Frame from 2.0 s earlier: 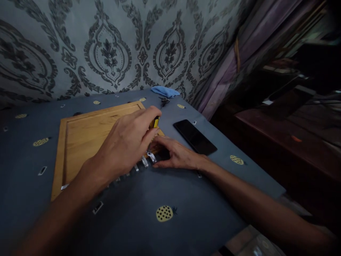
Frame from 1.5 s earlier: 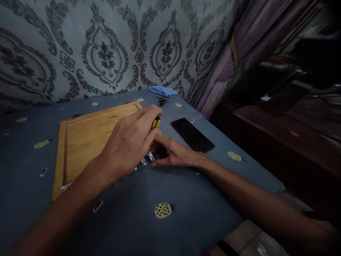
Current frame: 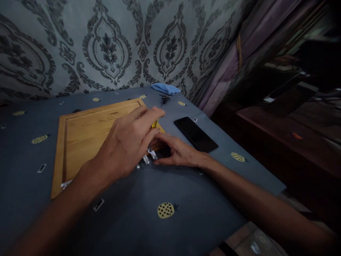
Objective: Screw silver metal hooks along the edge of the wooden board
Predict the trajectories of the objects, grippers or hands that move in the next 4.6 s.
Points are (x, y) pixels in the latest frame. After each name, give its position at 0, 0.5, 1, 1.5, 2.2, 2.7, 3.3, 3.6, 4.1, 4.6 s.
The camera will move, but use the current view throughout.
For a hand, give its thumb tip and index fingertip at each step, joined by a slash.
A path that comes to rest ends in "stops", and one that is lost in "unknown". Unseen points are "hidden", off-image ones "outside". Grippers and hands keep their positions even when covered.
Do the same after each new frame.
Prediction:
left hand: (154, 126)/(164, 119) (149, 124)/(166, 117) (148, 126)/(163, 119) (151, 126)/(163, 120) (149, 125)/(165, 107) (149, 127)/(168, 112) (152, 126)/(171, 109) (153, 128)/(169, 110) (153, 128)/(165, 123) (154, 129)/(160, 125)

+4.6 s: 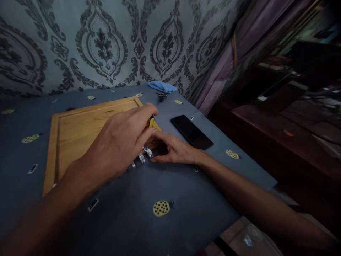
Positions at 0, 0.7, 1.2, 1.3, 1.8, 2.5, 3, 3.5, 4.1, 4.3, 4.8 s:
left hand: (149, 126)/(155, 122) (153, 125)/(155, 122) (148, 125)/(161, 115) (150, 123)/(160, 114) (147, 125)/(159, 111) (149, 124)/(159, 111) (155, 126)/(161, 120) (151, 124)/(161, 116) (148, 125)/(160, 114) (147, 125)/(159, 113) (144, 124)/(157, 112)

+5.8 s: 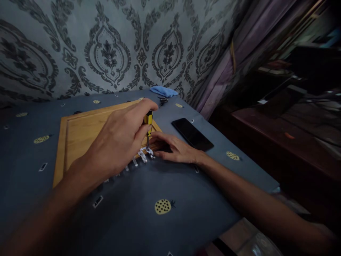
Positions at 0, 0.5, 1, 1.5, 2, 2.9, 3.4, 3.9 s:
left hand: (144, 123)/(159, 113) (145, 125)/(158, 115) (146, 124)/(157, 117) (154, 125)/(162, 119) (153, 125)/(161, 118) (149, 120)/(162, 111) (149, 124)/(163, 116) (151, 124)/(162, 119)
right hand: (153, 155)/(143, 138) (153, 156)/(146, 144) (153, 164)/(144, 137) stops

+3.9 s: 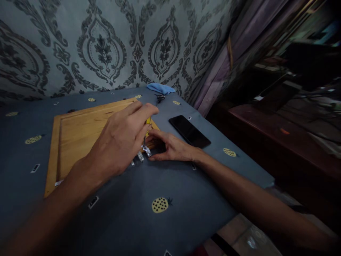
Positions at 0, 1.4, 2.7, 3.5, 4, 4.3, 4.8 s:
yellow and black screwdriver: (148, 124) (140, 123) (135, 125) (135, 126) (139, 125) (135, 127) (135, 127)
left hand: (146, 122)/(158, 115) (135, 118)/(150, 110) (137, 121)/(144, 117) (134, 124)/(144, 115) stops
right hand: (149, 161)/(140, 135) (149, 158)/(140, 134) (140, 142)/(136, 145) (143, 143)/(136, 143) stops

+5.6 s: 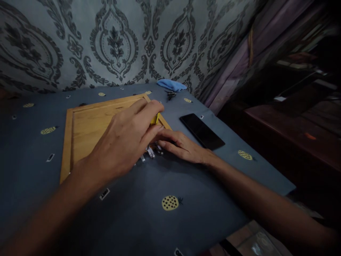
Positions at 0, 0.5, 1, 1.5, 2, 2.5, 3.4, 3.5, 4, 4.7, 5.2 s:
yellow and black screwdriver: (154, 123) (158, 121) (139, 119) (137, 123) (142, 124) (139, 121) (143, 127) (143, 127) (146, 127) (147, 124) (131, 117)
left hand: (156, 123)/(163, 115) (156, 122)/(164, 117) (142, 117)/(152, 108) (136, 123)/(148, 113) (138, 124)/(154, 117) (139, 121)/(152, 115) (138, 128)/(155, 123) (137, 128)/(155, 125) (140, 128)/(163, 117) (144, 127)/(154, 123) (132, 118)/(145, 109)
right hand: (158, 143)/(147, 141) (157, 145)/(147, 142) (154, 137)/(141, 133) (143, 142)/(137, 147) (144, 144)/(139, 149) (148, 144)/(137, 145) (147, 147)/(139, 148) (147, 147)/(139, 147) (134, 144)/(142, 141) (144, 144)/(141, 148) (135, 142)/(134, 149)

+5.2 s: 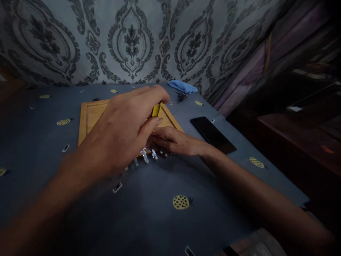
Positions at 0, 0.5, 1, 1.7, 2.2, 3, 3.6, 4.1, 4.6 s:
yellow and black screwdriver: (155, 114) (151, 120) (155, 121) (151, 123) (151, 124) hidden hidden (132, 127) (130, 129)
left hand: (157, 115)/(170, 108) (151, 121)/(164, 115) (152, 122)/(167, 118) (153, 121)/(162, 121) (156, 119)/(165, 117) (151, 125)/(163, 124) (150, 126)/(164, 126) (132, 123)/(146, 119) (132, 124)/(145, 122)
right hand: (150, 140)/(147, 147) (151, 145)/(142, 148) (152, 147)/(141, 147) (152, 148)/(141, 148) (151, 147)/(139, 147) (152, 147)/(145, 151) (155, 150)/(142, 152) (148, 148)/(133, 152) (146, 149)/(131, 152)

